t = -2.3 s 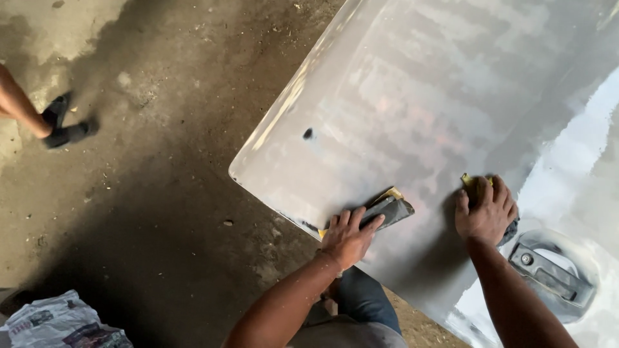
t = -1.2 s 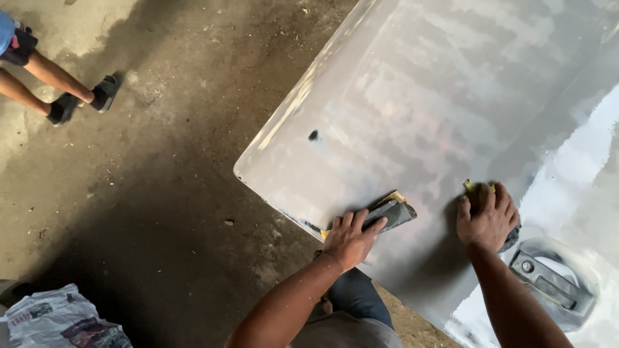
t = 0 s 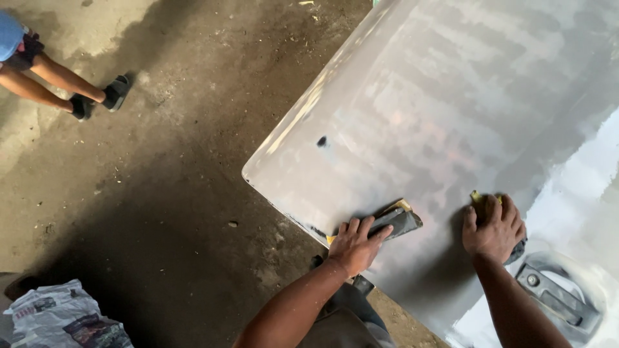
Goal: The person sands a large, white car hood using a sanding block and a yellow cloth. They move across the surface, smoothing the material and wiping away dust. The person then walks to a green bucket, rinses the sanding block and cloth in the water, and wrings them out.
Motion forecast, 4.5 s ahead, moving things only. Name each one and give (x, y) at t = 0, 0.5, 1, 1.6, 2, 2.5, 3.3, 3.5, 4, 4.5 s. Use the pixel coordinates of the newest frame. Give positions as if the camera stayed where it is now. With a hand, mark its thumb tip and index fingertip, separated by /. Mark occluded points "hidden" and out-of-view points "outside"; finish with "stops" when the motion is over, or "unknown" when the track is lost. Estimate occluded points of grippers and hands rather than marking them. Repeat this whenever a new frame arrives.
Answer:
dark sanding block with sandpaper: (380, 226) (379, 222) (384, 222) (387, 224) (385, 223) (367, 214) (338, 237) (357, 154) (345, 235) (369, 164)
yellow and dark gray cloth: (496, 220) (495, 217) (503, 221) (507, 228) (504, 227) (474, 205) (446, 182) (433, 173) (457, 176) (464, 169)
left hand: (376, 245)/(390, 226) (376, 242)/(390, 224) (381, 243)/(395, 225) (383, 244)/(398, 227) (381, 244)/(396, 227) (366, 237)/(377, 217) (340, 255)/(351, 234) (362, 169)/(373, 148) (340, 256)/(354, 239) (366, 185)/(381, 162)
right hand: (469, 210)/(490, 198) (467, 207)/(489, 194) (475, 210)/(497, 198) (479, 216)/(501, 204) (477, 214)/(501, 202) (452, 198)/(468, 182) (422, 190)/(440, 159) (412, 174)/(425, 149) (432, 170)/(453, 148) (436, 170)/(453, 146)

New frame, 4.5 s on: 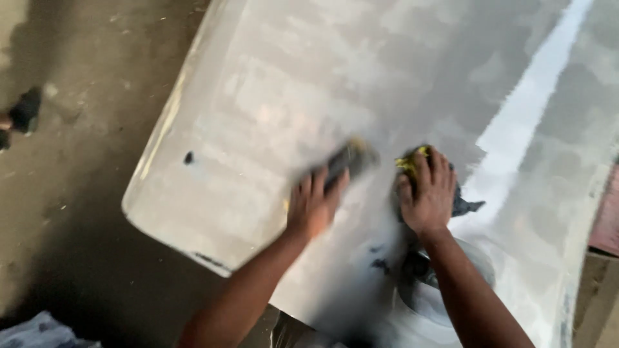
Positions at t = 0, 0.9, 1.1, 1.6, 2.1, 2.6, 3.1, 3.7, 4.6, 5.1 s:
dark sanding block with sandpaper: (334, 174) (316, 234) (318, 214) (310, 238) (292, 156) (278, 152) (289, 218) (203, 221) (203, 271) (218, 258)
yellow and dark gray cloth: (430, 178) (430, 171) (423, 167) (428, 170) (366, 171) (363, 173) (362, 174) (305, 188) (305, 186) (298, 235)
left hand: (331, 197)/(345, 172) (320, 254)/(326, 229) (323, 239)/(332, 213) (309, 265)/(325, 233) (301, 172)/(297, 149) (285, 165)/(285, 142) (293, 245)/(307, 212) (203, 222)/(196, 204) (203, 277)/(198, 256) (231, 267)/(211, 247)
right hand: (402, 180)/(419, 153) (400, 171)/(419, 142) (393, 162)/(413, 139) (396, 163)/(416, 139) (342, 174)/(348, 147) (339, 175)/(349, 146) (341, 174)/(350, 147) (287, 197)/(291, 170) (303, 189)/(299, 165) (310, 240)/(293, 225)

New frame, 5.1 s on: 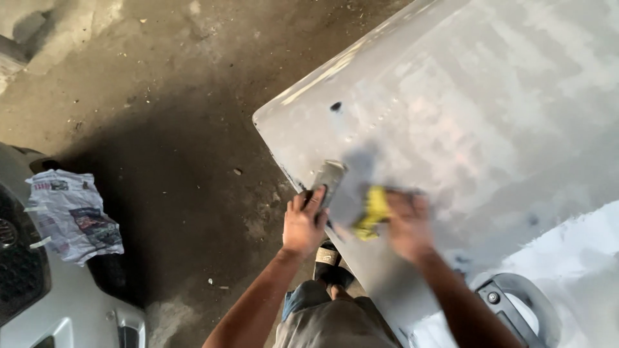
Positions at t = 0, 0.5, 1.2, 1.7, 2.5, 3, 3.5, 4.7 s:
dark sanding block with sandpaper: (319, 196) (360, 161) (363, 159) (361, 184) (384, 201) (369, 225) (367, 244) (375, 205)
yellow and dark gray cloth: (387, 210) (468, 199) (475, 200) (474, 202) (472, 203) (472, 198) (469, 203) (462, 205)
left hand: (325, 209)/(320, 184) (362, 173)/(371, 152) (362, 174)/(370, 152) (363, 198)/(373, 175) (391, 216)/(397, 193) (365, 246)/(387, 222) (367, 260)/(388, 236) (370, 228)/(401, 201)
right hand: (395, 218)/(388, 199) (442, 203)/(470, 181) (454, 202)/(481, 182) (451, 203)/(479, 183) (450, 205)/(478, 185) (449, 202)/(478, 182) (447, 208)/(466, 184) (453, 219)/(468, 193)

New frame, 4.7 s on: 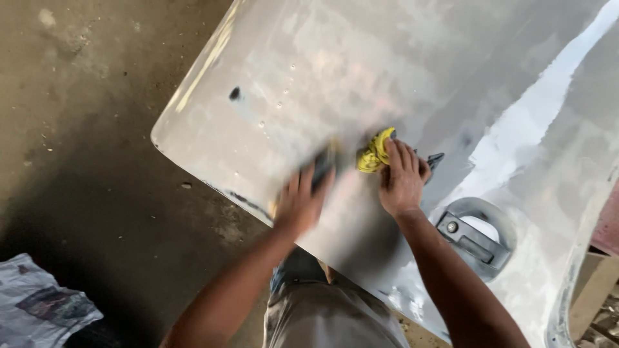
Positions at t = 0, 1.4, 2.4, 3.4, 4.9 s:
dark sanding block with sandpaper: (310, 180) (337, 187) (395, 132) (402, 143) (426, 126)
yellow and dark gray cloth: (390, 154) (435, 172) (496, 173) (490, 173) (504, 178)
left hand: (314, 204)/(333, 168) (335, 204)/(355, 184) (393, 146)/(416, 127) (398, 162)/(421, 138) (420, 143)/(445, 125)
right hand: (387, 170)/(391, 140) (421, 182)/(437, 160) (481, 179)/(508, 166) (476, 183)/(500, 165) (490, 187)/(514, 170)

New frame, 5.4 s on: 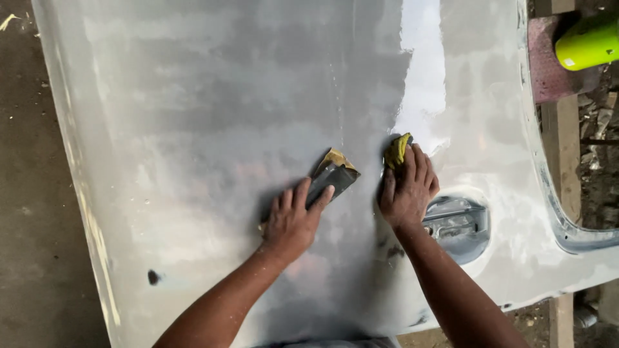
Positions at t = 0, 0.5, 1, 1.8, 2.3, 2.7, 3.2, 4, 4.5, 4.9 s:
dark sanding block with sandpaper: (314, 191) (315, 105) (312, 67) (290, 141) (238, 42) (305, 176) (317, 249) (276, 333) (199, 231) (323, 291)
yellow and dark gray cloth: (401, 158) (404, 161) (400, 158) (399, 162) (399, 160) (401, 161) (399, 172) (354, 163) (304, 325) (429, 284)
left hand: (311, 206)/(330, 180) (319, 125)/(329, 94) (321, 88)/(326, 58) (295, 161)/(302, 129) (256, 57)/(248, 23) (305, 193)/(326, 166) (320, 268)/(334, 243) (290, 345)/(290, 325) (220, 232)/(198, 213) (323, 305)/(333, 282)
right hand: (390, 174)/(410, 146) (393, 177)/(412, 149) (390, 174)/(407, 146) (388, 175)/(409, 148) (388, 174)/(409, 149) (389, 176)/(410, 151) (384, 187)/(406, 161) (337, 181)/(353, 144) (312, 339)/(294, 322) (414, 296)/(427, 269)

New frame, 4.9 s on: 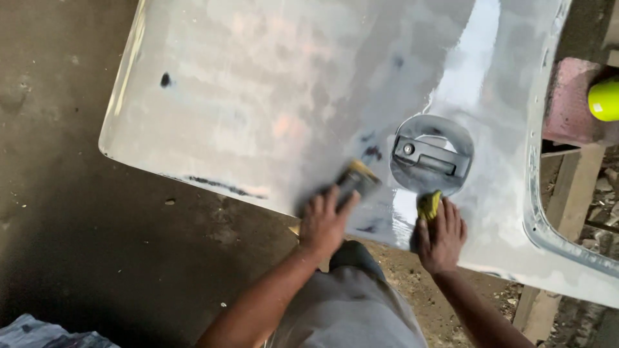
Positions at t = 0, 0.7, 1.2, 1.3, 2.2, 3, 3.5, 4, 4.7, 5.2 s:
dark sanding block with sandpaper: (339, 199) (339, 200) (343, 204) (317, 198) (310, 172) (326, 182) (323, 194) (370, 95) (378, 86) (358, 149)
yellow and dark gray cloth: (432, 213) (402, 173) (403, 175) (394, 179) (393, 179) (394, 186) (392, 189) (394, 191) (394, 194) (458, 124)
left hand: (334, 214)/(350, 190) (340, 209)/(358, 184) (342, 217)/(351, 192) (331, 209)/(335, 185) (324, 186)/(325, 157) (323, 203)/(346, 178) (326, 212)/(343, 191) (374, 111)/(385, 85) (382, 105)/(392, 77) (362, 170)/(370, 144)
right hand: (417, 222)/(433, 200) (399, 182)/(409, 160) (393, 186)/(406, 162) (390, 189)/(401, 163) (386, 195)/(394, 168) (386, 198)/(397, 173) (386, 203)/(397, 178) (389, 207)/(399, 180) (387, 211)/(397, 184) (441, 142)/(464, 114)

